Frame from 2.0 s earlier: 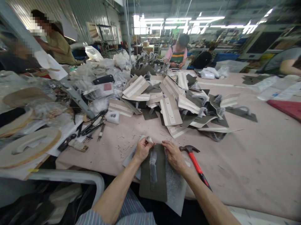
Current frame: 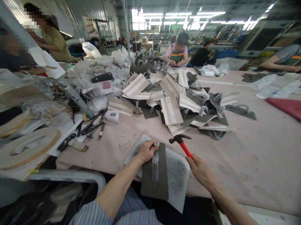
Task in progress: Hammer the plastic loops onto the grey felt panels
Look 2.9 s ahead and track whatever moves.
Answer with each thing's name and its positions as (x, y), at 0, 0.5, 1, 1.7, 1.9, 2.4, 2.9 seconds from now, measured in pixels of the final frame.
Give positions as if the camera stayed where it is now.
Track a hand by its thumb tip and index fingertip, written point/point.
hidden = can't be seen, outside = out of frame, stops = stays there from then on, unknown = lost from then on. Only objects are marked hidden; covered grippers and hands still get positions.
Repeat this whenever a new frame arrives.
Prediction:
red and black claw hammer: (187, 152) (194, 158) (194, 158) (194, 158) (194, 158) (196, 158) (182, 149)
small metal punch: (157, 144) (155, 142) (139, 131) (152, 140) (154, 140) (156, 142) (159, 145)
grey felt panel with plastic loop: (155, 171) (155, 171) (172, 154) (157, 170) stops
left hand: (156, 148)/(158, 147) (158, 146)/(157, 143) (144, 133)/(141, 130) (157, 143)/(155, 141) (158, 144)/(157, 142) (158, 146)/(158, 143) (159, 148)/(161, 148)
right hand: (188, 157)/(190, 164) (157, 165)/(151, 162) (182, 147)/(181, 143) (183, 159)/(185, 155) (200, 164)/(204, 164) (194, 166)/(196, 170) (183, 157)/(188, 163)

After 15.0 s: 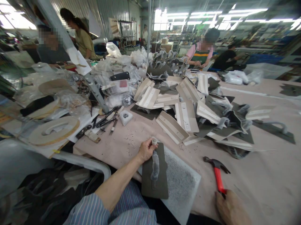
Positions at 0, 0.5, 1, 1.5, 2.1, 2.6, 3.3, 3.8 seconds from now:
red and black claw hammer: (220, 182) (179, 145) (166, 153) (200, 159) (201, 163) (203, 168) stops
small metal punch: (154, 142) (155, 143) (154, 144) (154, 144) (149, 142) (144, 140) (146, 137) (155, 140)
grey felt panel with plastic loop: (155, 170) (155, 170) (154, 171) (154, 168) (149, 167) (145, 166) (154, 168) (155, 171)
right hand: (216, 188)/(223, 195) (182, 156)/(184, 163) (179, 157)/(181, 164) (190, 165)/(188, 159) unknown

